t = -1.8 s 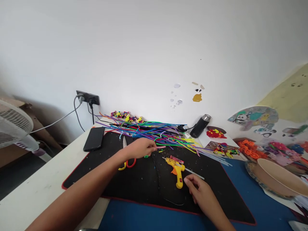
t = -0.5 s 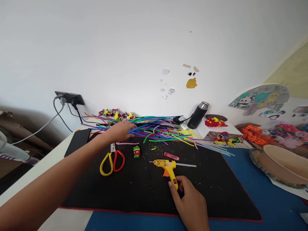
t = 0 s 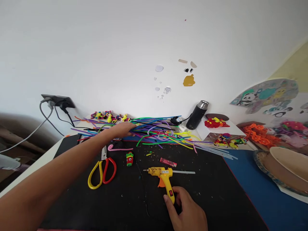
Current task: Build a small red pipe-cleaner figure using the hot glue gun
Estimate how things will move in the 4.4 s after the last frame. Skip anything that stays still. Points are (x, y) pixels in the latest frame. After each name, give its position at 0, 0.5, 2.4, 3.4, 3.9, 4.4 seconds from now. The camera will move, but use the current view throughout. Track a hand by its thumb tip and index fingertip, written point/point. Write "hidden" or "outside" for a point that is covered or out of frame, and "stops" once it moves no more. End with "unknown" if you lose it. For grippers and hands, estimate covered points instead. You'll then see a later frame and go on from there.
pink pipe cleaner with coiled end: (119, 150) (119, 150) (119, 150) (124, 151) (124, 149) (125, 152)
bundle of multicolored pipe cleaners: (135, 130) (133, 125) (132, 128) (128, 130) stops
left hand: (133, 135)/(136, 129) (133, 118)/(134, 118) (143, 127)/(149, 124) (122, 149)/(122, 147) (123, 148)/(122, 151) (124, 152)/(124, 154)

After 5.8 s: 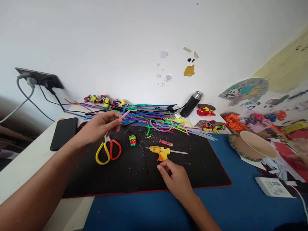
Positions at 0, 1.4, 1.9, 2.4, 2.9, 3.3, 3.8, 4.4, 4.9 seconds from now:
pink pipe cleaner with coiled end: (123, 116) (114, 108) (123, 115) (127, 117) (130, 120) (127, 119) (128, 129) (131, 136) (131, 139)
red and yellow handled scissors: (108, 148) (108, 153) (113, 156) (114, 161) (113, 158) (111, 160) (132, 151) (138, 154) (141, 154)
left hand: (123, 119)/(120, 123) (114, 111)/(111, 119) (121, 118)/(117, 124) (125, 120)/(121, 128) (129, 122)/(125, 129) (126, 121)/(122, 127) (131, 131)/(127, 135) (141, 134)/(138, 138) (143, 133)/(139, 139)
right hand: (159, 166)/(159, 171) (110, 162)/(112, 156) (111, 167)/(116, 160) (123, 165)/(122, 161) (108, 171)/(113, 163) (112, 172)/(114, 165) (126, 155)/(137, 156) (138, 149)/(138, 151) (140, 148)/(137, 145)

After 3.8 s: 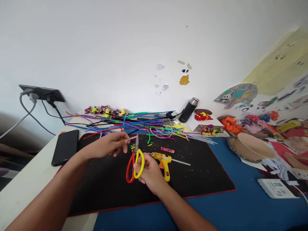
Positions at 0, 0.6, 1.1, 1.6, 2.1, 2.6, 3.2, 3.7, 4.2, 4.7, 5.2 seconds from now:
pink pipe cleaner with coiled end: (131, 139) (135, 146) (134, 149) (132, 129) (134, 130) (134, 133) (137, 136) (137, 137) (137, 138) (129, 147) (140, 144)
red and yellow handled scissors: (135, 161) (142, 163) (145, 163) (154, 163) (154, 168) (154, 171) (153, 171) (152, 171) (153, 170) (147, 178) (158, 174)
left hand: (134, 141)/(130, 145) (145, 143)/(141, 147) (147, 143)/(142, 148) (134, 132)/(129, 139) (134, 133)/(133, 138) (136, 135)/(134, 140) (138, 138)/(130, 148) (138, 138)/(133, 148) (138, 138)/(136, 146) (128, 141)/(128, 148) (138, 147)/(137, 153)
right hand: (130, 165)/(140, 165) (142, 159)/(142, 160) (144, 157)/(140, 154) (153, 157)/(145, 153) (160, 158)/(143, 157) (156, 162)/(139, 163) (143, 166)/(139, 166) (142, 166)/(139, 167) (142, 165)/(141, 169) (138, 182)/(139, 183) (145, 171)/(144, 174)

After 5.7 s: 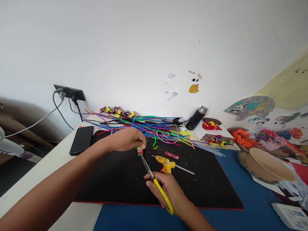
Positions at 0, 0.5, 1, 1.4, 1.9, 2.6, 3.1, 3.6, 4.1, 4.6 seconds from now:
pink pipe cleaner with coiled end: (141, 150) (144, 147) (146, 149) (148, 151) (143, 160) (149, 154) (132, 165) (134, 164) (131, 167) (121, 168)
red and yellow handled scissors: (155, 182) (158, 181) (156, 182) (153, 186) (153, 189) (153, 192) (154, 191) (154, 194) (151, 200) (145, 200)
left hand: (141, 146)/(141, 151) (143, 147)/(142, 151) (149, 153)/(148, 157) (148, 149)/(153, 152) (148, 144)/(150, 144) (137, 159)/(143, 159) (141, 157)/(134, 164) (141, 161)/(137, 166) (138, 166)/(133, 170) (132, 164)/(123, 166)
right hand: (143, 184)/(142, 182) (149, 175)/(143, 178) (144, 177)/(144, 178) (141, 182)/(140, 182) (140, 189)/(139, 189) (144, 192)/(138, 193) (143, 190)/(139, 192) (145, 195)/(139, 195) (145, 205)/(134, 201) (152, 204)/(131, 203)

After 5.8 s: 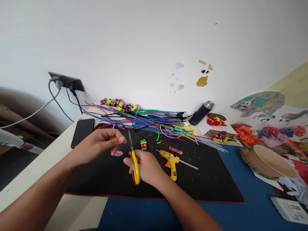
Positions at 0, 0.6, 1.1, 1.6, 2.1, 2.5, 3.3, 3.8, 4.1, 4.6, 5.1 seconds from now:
pink pipe cleaner with coiled end: (119, 151) (136, 155) (153, 154) (161, 149) (162, 149) (162, 150) (163, 148) (153, 158) (150, 154) (146, 147) (135, 132)
red and yellow handled scissors: (134, 158) (119, 149) stops
left hand: (128, 139)/(121, 148) (146, 145)/(140, 151) (165, 146)/(157, 146) (162, 149)/(156, 153) (162, 149)/(157, 152) (164, 150)/(158, 154) (164, 149)/(157, 152) (164, 151)/(158, 153) (163, 146)/(155, 148) (160, 138)/(152, 141) (147, 120)/(139, 123)
right hand: (123, 160)/(127, 161) (149, 146)/(145, 148) (161, 145)/(158, 146) (163, 148)/(161, 151) (164, 148)/(161, 150) (163, 149)/(162, 152) (167, 147)/(161, 149) (164, 149)/(162, 152) (175, 148)/(170, 151) (171, 176)/(172, 174) (164, 163)/(163, 167)

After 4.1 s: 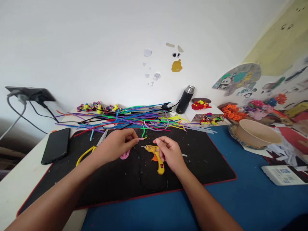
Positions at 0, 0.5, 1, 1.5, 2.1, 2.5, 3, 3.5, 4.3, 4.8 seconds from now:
pink pipe cleaner with coiled end: (128, 151) (121, 145) (101, 131) (109, 137) (129, 152) (131, 147) (119, 130) (130, 125) (141, 132) (142, 133)
pink lighter: (166, 143) (166, 143) (166, 143) (162, 142) (147, 145) (147, 137) (141, 139) (138, 139) (143, 138) (144, 139)
left hand: (141, 140)/(135, 144) (136, 132)/(129, 137) (112, 115)/(106, 120) (122, 123)/(117, 129) (142, 141)/(139, 146) (144, 139)/(140, 144) (124, 118)/(122, 126) (133, 125)/(129, 130) (137, 134)/(137, 137) (138, 136)/(137, 137)
right hand: (155, 140)/(153, 144) (158, 170)/(160, 168) (148, 158)/(149, 162) (164, 143)/(165, 143) (145, 148)/(151, 148) (144, 130)/(146, 133) (137, 127)/(136, 141) (137, 134)/(133, 145) (136, 136)/(145, 148) (136, 138)/(144, 148)

